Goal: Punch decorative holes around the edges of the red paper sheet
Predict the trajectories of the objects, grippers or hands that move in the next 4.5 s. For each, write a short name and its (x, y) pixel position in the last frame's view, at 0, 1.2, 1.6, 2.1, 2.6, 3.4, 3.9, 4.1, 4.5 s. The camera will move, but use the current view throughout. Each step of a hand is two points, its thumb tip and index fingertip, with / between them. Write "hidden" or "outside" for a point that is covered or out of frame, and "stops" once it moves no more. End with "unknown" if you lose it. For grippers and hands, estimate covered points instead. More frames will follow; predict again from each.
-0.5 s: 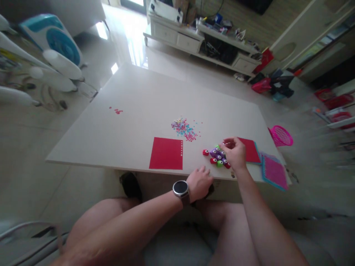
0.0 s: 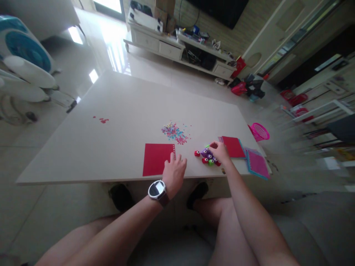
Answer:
purple craft punch: hidden (191, 158) (186, 163) stops
red paper sheet with a punched edge: (159, 159) (159, 159) (167, 161) stops
left hand: (178, 169)/(184, 164) (178, 173)/(181, 171) (176, 172)/(180, 170) (177, 170)/(181, 169) (177, 170)/(181, 169) (179, 172)/(182, 170) (174, 166)/(177, 161) stops
right hand: (210, 148)/(209, 148) (192, 157)/(191, 158) (187, 161)/(186, 162) (187, 162)/(186, 162) (188, 161)/(187, 161) (186, 163)/(185, 164) stops

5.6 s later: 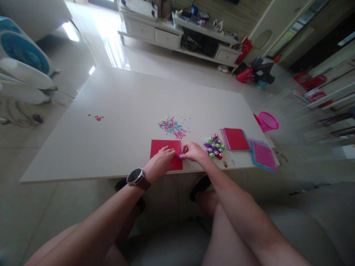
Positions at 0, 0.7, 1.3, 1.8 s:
purple craft punch: (181, 156) (183, 155) (186, 153) (186, 150)
right hand: (181, 157)/(182, 155) (182, 155)/(183, 155) (189, 154)/(184, 153) (181, 156)/(184, 152)

